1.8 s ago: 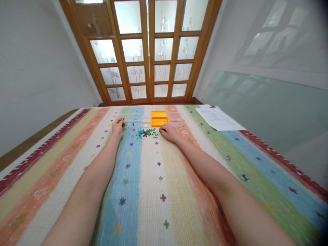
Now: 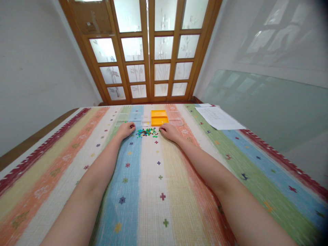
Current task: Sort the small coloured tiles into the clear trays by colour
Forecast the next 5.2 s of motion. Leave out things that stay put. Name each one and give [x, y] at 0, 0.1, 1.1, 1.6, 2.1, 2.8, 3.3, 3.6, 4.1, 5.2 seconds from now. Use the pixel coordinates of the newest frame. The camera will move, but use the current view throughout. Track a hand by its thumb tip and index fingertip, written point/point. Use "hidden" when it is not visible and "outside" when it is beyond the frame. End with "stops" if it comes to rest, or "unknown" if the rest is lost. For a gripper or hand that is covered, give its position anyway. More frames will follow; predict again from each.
small green tile: [134, 128] [132, 124] [125, 123] stops
left hand: [135, 129]/[135, 129] [135, 126]/[136, 126] [137, 131]/[138, 131] [142, 124]/[144, 121] unknown

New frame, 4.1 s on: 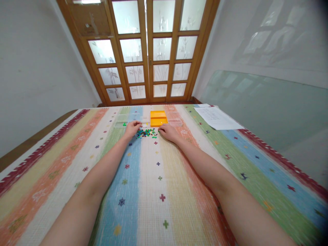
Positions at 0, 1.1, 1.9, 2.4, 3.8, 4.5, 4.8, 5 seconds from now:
small green tile: hidden [137, 130] [120, 121] hidden hidden hidden hidden hidden
left hand: [141, 125]/[142, 124] [137, 133]/[137, 133] [121, 122]/[121, 121] [128, 125]/[129, 124] [131, 123]/[131, 121] [144, 135]/[146, 134] [144, 133]/[145, 133] [142, 129]/[142, 130]

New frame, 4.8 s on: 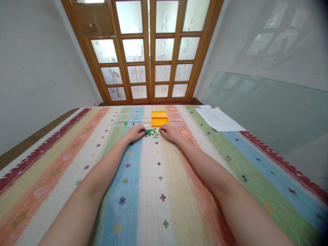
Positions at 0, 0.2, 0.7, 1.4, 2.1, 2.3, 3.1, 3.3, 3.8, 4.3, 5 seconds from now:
small dark red tile: [145, 132] [142, 128] [132, 122] hidden hidden hidden hidden hidden hidden hidden hidden
small dark blue tile: hidden hidden hidden hidden [146, 133] [145, 131] [140, 124] stops
small green tile: hidden hidden hidden hidden hidden hidden hidden hidden hidden [140, 131] [134, 124]
left hand: [145, 133]/[146, 133] [143, 129]/[144, 130] [132, 123]/[133, 122] [136, 125]/[138, 123] [146, 134]/[148, 134] [146, 132]/[147, 132] [138, 127]/[141, 123] [136, 126]/[138, 120] [137, 127]/[140, 126] [140, 132]/[141, 131] [136, 126]/[136, 125]

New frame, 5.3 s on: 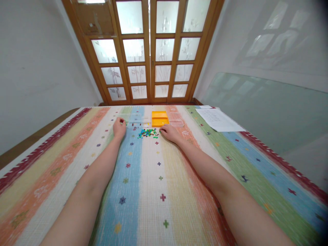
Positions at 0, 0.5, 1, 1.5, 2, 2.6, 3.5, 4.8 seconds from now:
left hand: [124, 122]/[125, 121] [125, 126]/[126, 123] [129, 127]/[130, 124] [128, 127]/[130, 124] [128, 127]/[130, 123] [128, 125]/[129, 121] [150, 134]/[153, 132] [154, 140]/[157, 131]
right hand: [162, 131]/[160, 132] [169, 125]/[168, 123] [170, 126]/[168, 125] [172, 125]/[169, 123] [171, 126]/[169, 123] [163, 131]/[162, 132] [160, 133]/[159, 133] [163, 132]/[162, 132]

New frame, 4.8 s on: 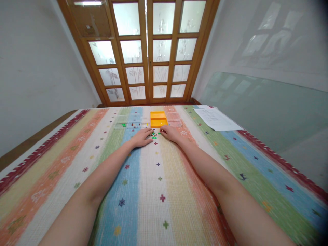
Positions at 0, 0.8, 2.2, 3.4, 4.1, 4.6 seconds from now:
small pink tile: hidden hidden [146, 136] [169, 119] [177, 120] hidden
left hand: [153, 140]/[155, 132] [141, 131]/[144, 130] stops
right hand: [162, 132]/[161, 133] [153, 137]/[151, 133] [149, 141]/[145, 138] [169, 121]/[167, 122] [178, 121]/[175, 119] [172, 124]/[170, 122]

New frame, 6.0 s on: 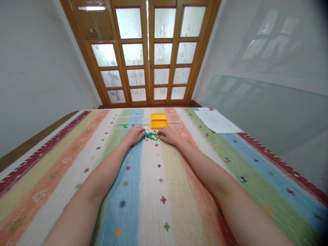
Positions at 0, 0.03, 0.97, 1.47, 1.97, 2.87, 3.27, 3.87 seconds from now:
small green tile: hidden hidden [154, 138] [139, 126] [119, 124] hidden hidden hidden
small orange tile: hidden hidden hidden [159, 136] [158, 134] [166, 124] hidden hidden
left hand: [144, 132]/[146, 132] [145, 133]/[147, 133] [155, 140]/[155, 140] [140, 127]/[141, 126] [119, 125]/[120, 122] [139, 128]/[142, 127] [143, 132]/[146, 131] [156, 140]/[160, 137]
right hand: [159, 136]/[158, 136] [159, 136]/[158, 136] [158, 136]/[158, 136] [160, 137]/[158, 136] [159, 135]/[159, 135] [168, 127]/[165, 124] [166, 127]/[163, 122] [162, 134]/[161, 134]

